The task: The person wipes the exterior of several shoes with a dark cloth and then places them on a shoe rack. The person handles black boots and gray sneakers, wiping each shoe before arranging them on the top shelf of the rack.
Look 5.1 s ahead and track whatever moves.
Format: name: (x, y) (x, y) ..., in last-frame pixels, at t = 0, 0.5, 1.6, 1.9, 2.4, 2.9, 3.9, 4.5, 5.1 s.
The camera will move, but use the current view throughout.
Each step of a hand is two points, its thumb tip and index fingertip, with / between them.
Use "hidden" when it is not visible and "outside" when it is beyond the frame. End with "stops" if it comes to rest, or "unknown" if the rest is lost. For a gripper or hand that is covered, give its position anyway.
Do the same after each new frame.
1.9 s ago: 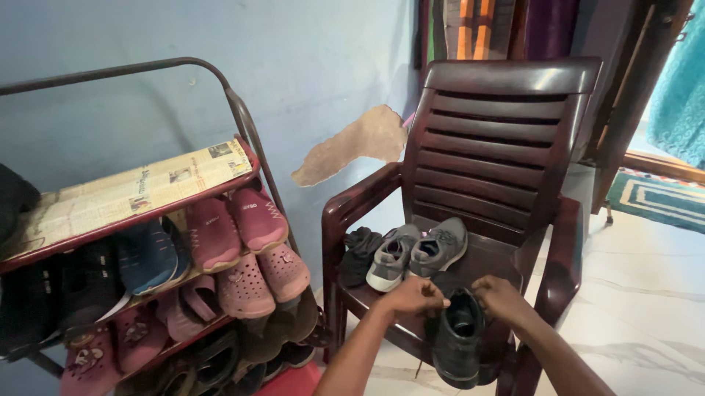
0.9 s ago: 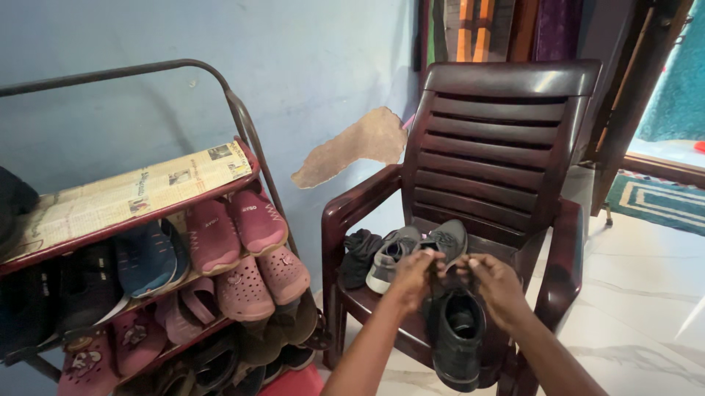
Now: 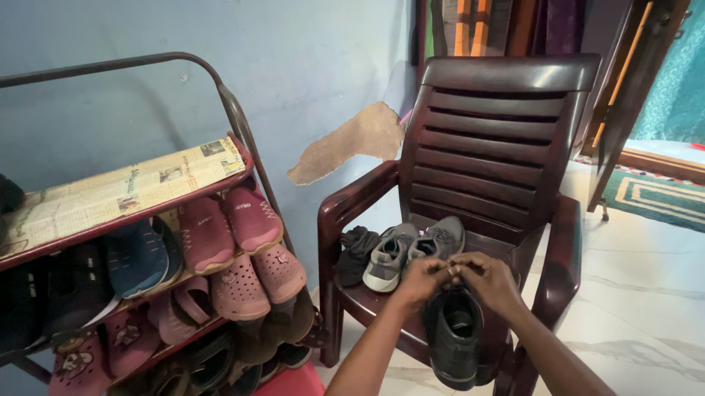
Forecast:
left hand: (456, 271)/(457, 276) (454, 274)/(449, 265) (429, 275)/(420, 281) (416, 273)/(418, 282) (429, 262)/(434, 268) (451, 278)/(439, 260) (457, 291)/(448, 286) (452, 288)/(444, 291) (451, 286)/(444, 287)
right hand: (459, 269)/(455, 262) (459, 269)/(460, 264) (480, 268)/(482, 269) (486, 277)/(490, 279) (468, 261)/(471, 264) (455, 273)/(451, 263) (457, 275)/(459, 286) (468, 271)/(464, 273) (456, 283)/(448, 260)

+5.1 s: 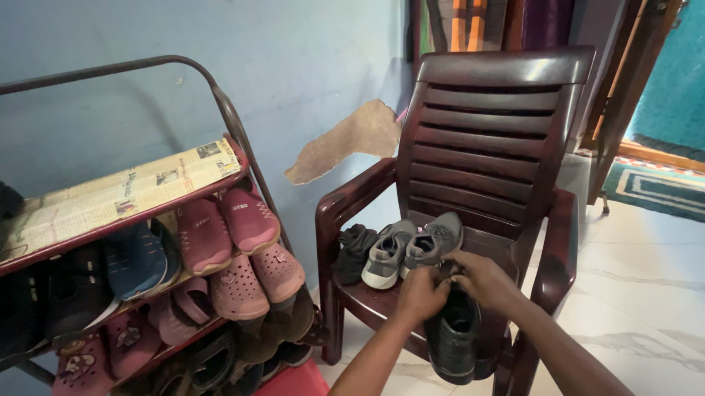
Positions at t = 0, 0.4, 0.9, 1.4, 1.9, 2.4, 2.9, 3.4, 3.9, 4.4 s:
black lace-up boot: (453, 330) (454, 332) (454, 331) (452, 331) (452, 327) (449, 324) (452, 326) (469, 308) (427, 286) (330, 243)
left hand: (448, 283)/(442, 283) (449, 285)/(441, 284) (446, 279)/(440, 280) (443, 271)/(439, 277) (437, 273)/(434, 282) (417, 285)/(411, 288) (426, 295)/(433, 279) (412, 277)/(405, 261) (360, 267)/(379, 276) (304, 276)/(308, 267)
right hand: (454, 279)/(446, 256) (462, 281)/(449, 272) (458, 277)/(452, 263) (459, 279)/(456, 272) (462, 275)/(465, 271) (486, 260)/(491, 247) (436, 344)/(454, 304) (482, 320)/(489, 307) (501, 275)/(493, 258) (357, 224)/(367, 195)

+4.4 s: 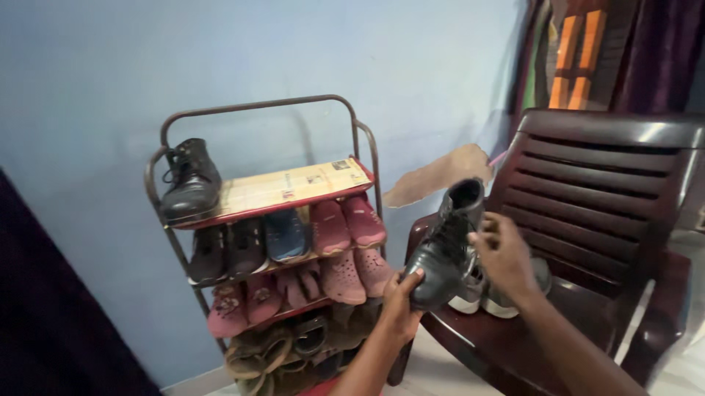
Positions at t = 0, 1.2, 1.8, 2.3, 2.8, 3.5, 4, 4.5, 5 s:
black lace-up boot: (445, 247) (304, 189) (271, 170) (254, 175) stops
black lace-up boot: (191, 181) (191, 181) (191, 181) (221, 182) (218, 183) (214, 183) (215, 182) (209, 179) (209, 179)
left hand: (420, 271)/(419, 266) (297, 232)/(286, 228) (268, 198)/(267, 196) (232, 217)/(195, 194) (228, 214)/(197, 197) (225, 221)/(186, 198) (225, 217)/(190, 196) (231, 241)/(189, 219) (317, 256)/(298, 231)
right hand: (474, 235)/(485, 213) (312, 277)/(311, 227) (271, 216)/(279, 185) (261, 213)/(267, 184) (257, 219)/(265, 175) (257, 215)/(273, 174) (258, 217)/(271, 173) (283, 257)/(292, 212) (398, 273)/(406, 241)

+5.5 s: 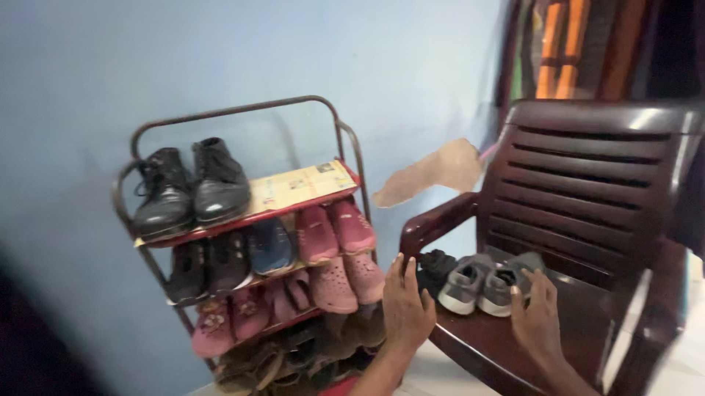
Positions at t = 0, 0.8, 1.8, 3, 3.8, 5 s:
gray sneaker: (509, 283) (509, 283) (520, 283) (524, 307) (525, 312) (531, 325)
left hand: (424, 292)/(409, 258) (514, 346)/(504, 333) (511, 346)/(497, 324) (516, 325)/(517, 318) (518, 325)/(522, 325) (531, 315)/(516, 315)
right hand: (515, 289)/(527, 270) (531, 329)/(539, 322) (503, 310)/(521, 298) (529, 324)/(524, 305) (524, 317)/(527, 315) (551, 338)/(548, 305)

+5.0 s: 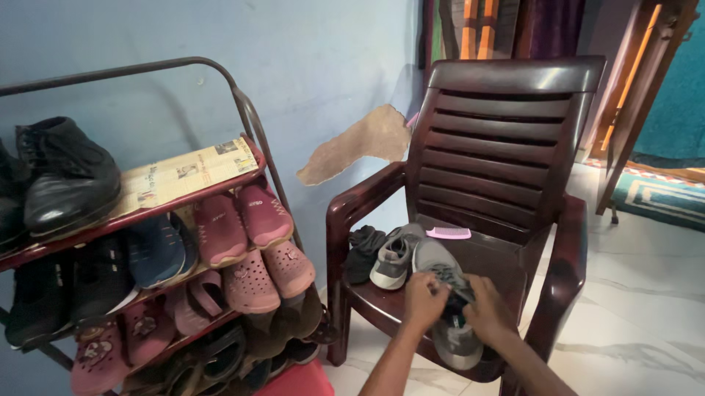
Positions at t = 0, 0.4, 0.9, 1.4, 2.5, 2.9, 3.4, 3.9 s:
gray sneaker: (447, 299) (450, 300) (460, 284) (466, 274) (455, 291) stops
left hand: (449, 288)/(436, 289) (432, 280)/(408, 266) (441, 298)/(439, 286) (446, 306)/(447, 290) (436, 303)/(446, 284) (449, 302)/(454, 289) (438, 300)/(443, 284) (440, 304)/(451, 288)
right hand: (467, 308)/(464, 275) (471, 312)/(470, 282) (483, 317)/(478, 291) (471, 303)/(477, 291) (475, 310)/(462, 285) (478, 311)/(465, 286) (473, 313)/(469, 287) (478, 314)/(466, 292)

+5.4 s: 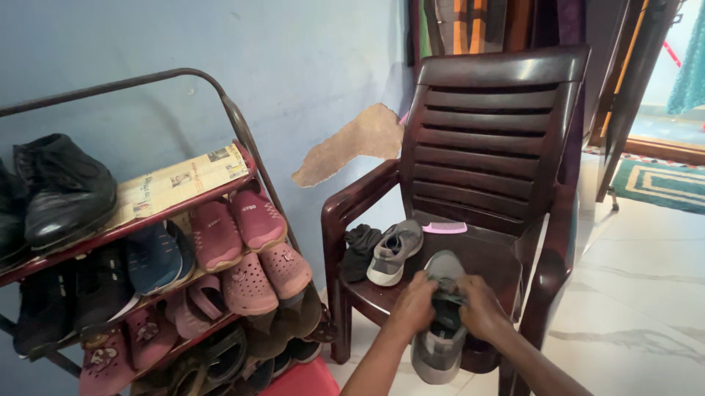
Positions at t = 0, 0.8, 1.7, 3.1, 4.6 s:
gray sneaker: (442, 311) (443, 302) (440, 298) (443, 256) (449, 258)
left hand: (426, 303)/(437, 287) (427, 305)/(440, 284) (427, 294)/(427, 273) (436, 298)/(430, 276) (428, 275)/(405, 259)
right hand: (465, 308)/(455, 287) (468, 302)/(459, 281) (452, 301)/(445, 291) (450, 308)/(454, 311) (439, 286)/(436, 268)

